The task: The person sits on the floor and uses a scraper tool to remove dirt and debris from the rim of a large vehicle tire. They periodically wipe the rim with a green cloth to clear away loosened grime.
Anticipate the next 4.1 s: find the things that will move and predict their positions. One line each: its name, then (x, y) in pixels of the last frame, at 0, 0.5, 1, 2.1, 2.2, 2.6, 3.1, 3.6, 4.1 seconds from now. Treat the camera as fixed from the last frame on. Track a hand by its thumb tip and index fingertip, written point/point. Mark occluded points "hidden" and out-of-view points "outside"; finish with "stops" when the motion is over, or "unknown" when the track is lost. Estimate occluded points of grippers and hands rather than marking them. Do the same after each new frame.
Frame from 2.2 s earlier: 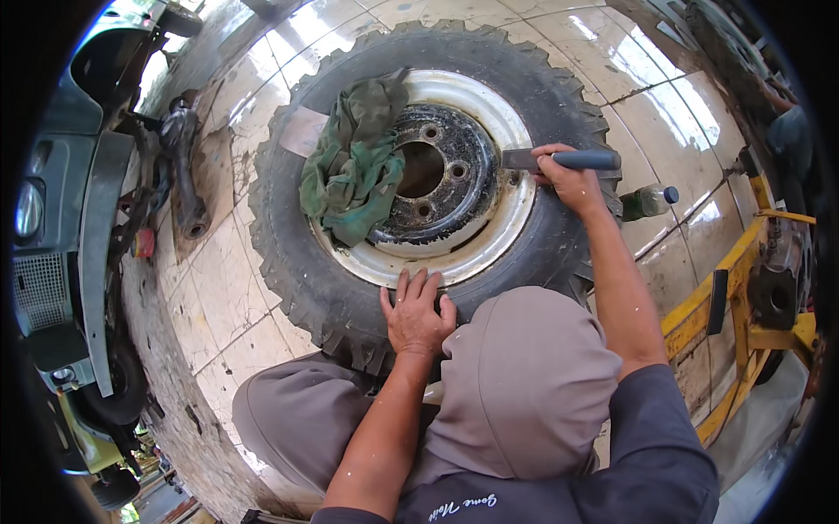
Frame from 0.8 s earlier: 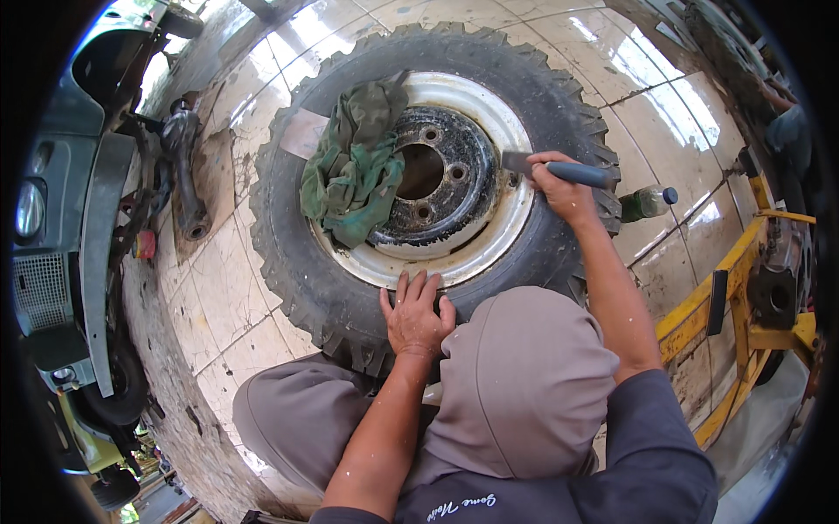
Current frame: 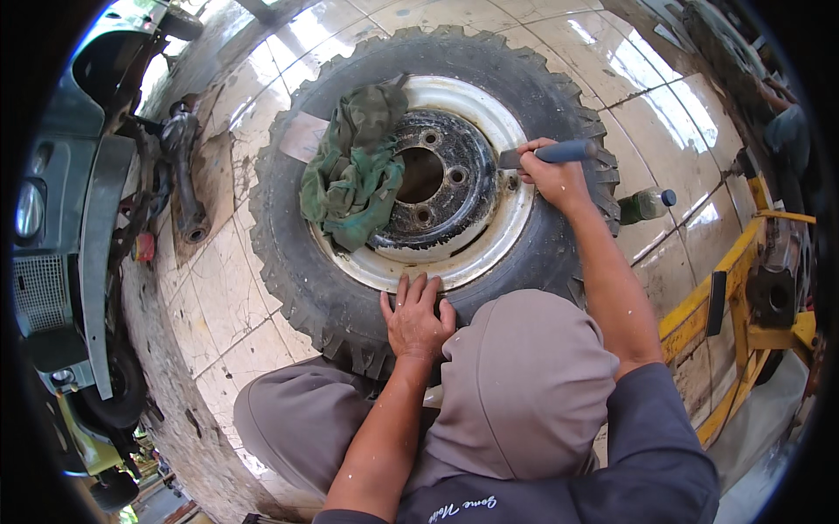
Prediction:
scraper with blue-grey handle: (545, 155) (542, 158) (549, 189) (546, 165) (552, 179) (553, 189) (549, 195) (518, 242) (537, 209)
right hand: (524, 157)/(518, 154) (524, 162)/(517, 155) (529, 187)/(526, 166) (526, 160)/(522, 149) (529, 168)/(526, 159) (532, 178)/(529, 172) (531, 183)/(529, 176) (506, 240)/(503, 224) (517, 202)/(515, 193)

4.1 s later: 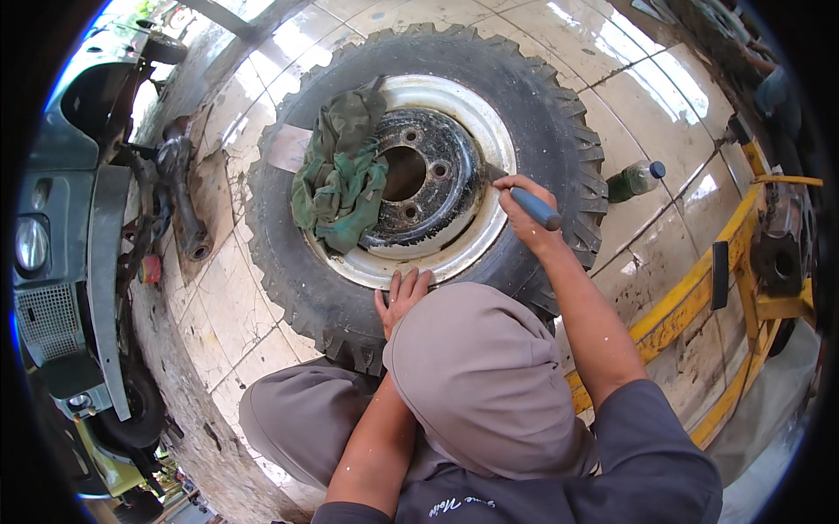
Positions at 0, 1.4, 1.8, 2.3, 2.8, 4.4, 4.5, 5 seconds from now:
scraper with blue-grey handle: (520, 196) (522, 191) (533, 203) (530, 197) (534, 197) (543, 131) (537, 128) (528, 117)
right hand: (500, 192)/(497, 183) (503, 186)/(501, 175) (510, 195)/(509, 185) (510, 191)/(508, 183) (511, 190)/(508, 182) (520, 133)/(518, 128) (516, 126)/(515, 124) (508, 122)/(508, 124)

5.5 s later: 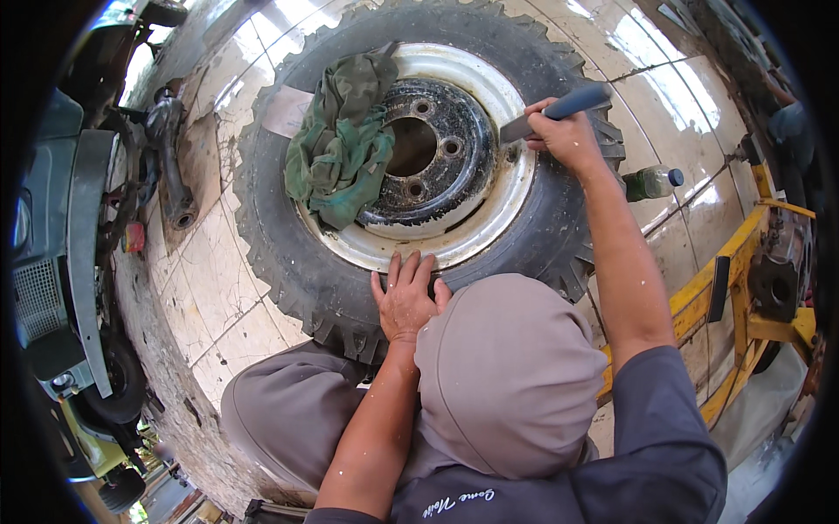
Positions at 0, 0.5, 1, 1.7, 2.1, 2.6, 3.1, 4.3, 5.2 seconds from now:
scraper with blue-grey handle: (554, 113) (559, 113) (561, 113) (544, 119) (544, 118) (541, 124) (546, 142) (546, 119) (542, 131)
right hand: (531, 116)/(528, 115) (532, 119)/(528, 117) (537, 117)/(531, 114) (523, 126)/(521, 126) (523, 128)/(521, 127) (520, 133)/(518, 131) (524, 148)/(522, 139) (522, 126)/(520, 122) (519, 139)/(519, 138)

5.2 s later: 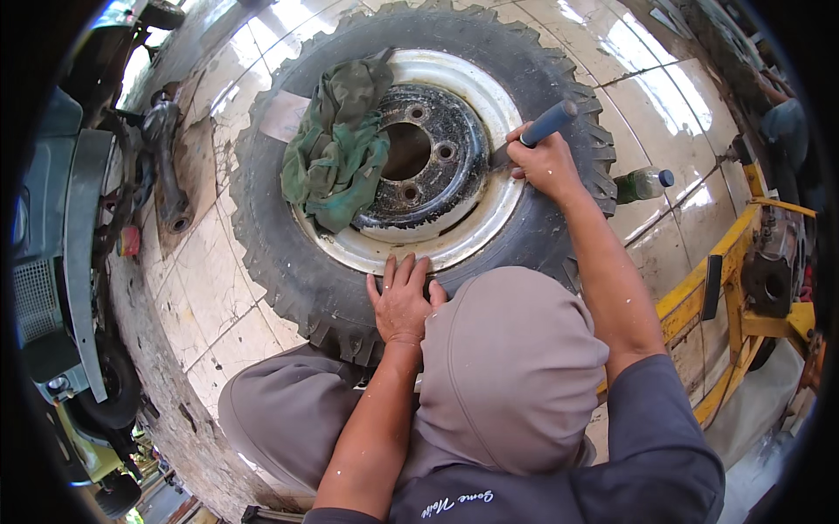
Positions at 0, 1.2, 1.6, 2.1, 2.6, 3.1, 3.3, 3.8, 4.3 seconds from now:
scraper with blue-grey handle: (532, 135) (528, 153) (541, 165) (539, 166) (548, 171) (543, 180) (541, 174) (536, 181) (538, 183)
right hand: (510, 143)/(510, 142) (509, 160)/(508, 155) (517, 166)/(515, 161) (516, 170)/(514, 165) (521, 172)/(518, 167) (519, 178)/(517, 173) (514, 174)/(513, 170) (512, 183)/(510, 178) (510, 185)/(508, 180)

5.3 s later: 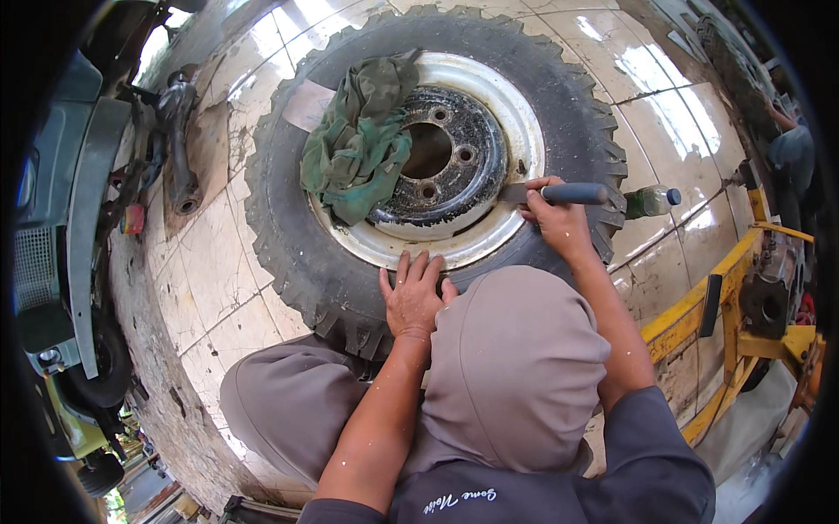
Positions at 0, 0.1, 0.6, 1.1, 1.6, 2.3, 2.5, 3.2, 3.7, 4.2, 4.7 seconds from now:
scraper with blue-grey handle: (552, 194) (557, 197) (558, 180) (568, 168) (575, 178) (579, 169) (574, 170) (571, 175) (577, 170) (572, 179) (577, 166)
right hand: (530, 192)/(527, 187) (530, 191)/(528, 186) (535, 180)/(533, 175) (548, 172)/(546, 161) (554, 173)/(551, 159) (558, 167)/(556, 152) (552, 168)/(551, 155) (550, 172)/(549, 159) (553, 165)/(551, 151) (544, 175)/(544, 161) (548, 159)/(548, 146)

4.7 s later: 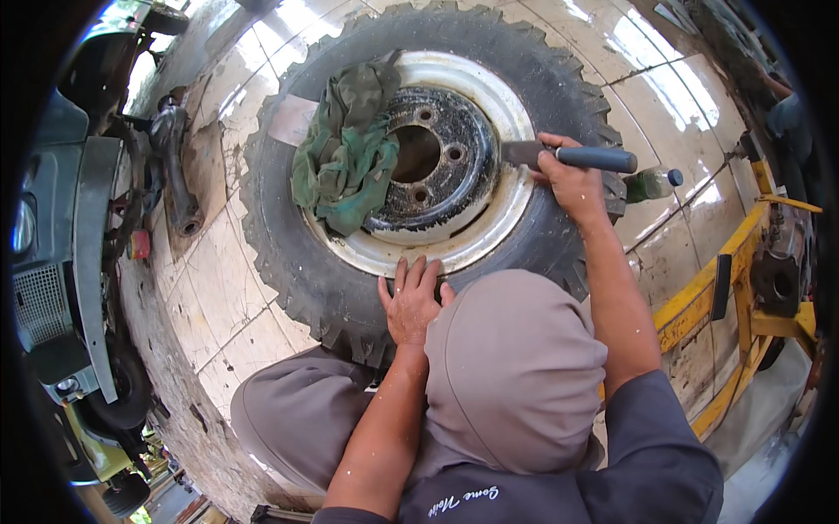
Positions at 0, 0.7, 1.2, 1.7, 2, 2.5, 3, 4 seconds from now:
scraper with blue-grey handle: (566, 156) (560, 154) (556, 143) (556, 136) (563, 133) (559, 136) stops
right hand: (536, 152)/(535, 138) (536, 154)/(533, 140) (533, 144)/(530, 129) (531, 140)/(528, 127) (539, 134)/(535, 122) (536, 140)/(533, 127) (539, 138)/(537, 125) (532, 135)/(531, 123)

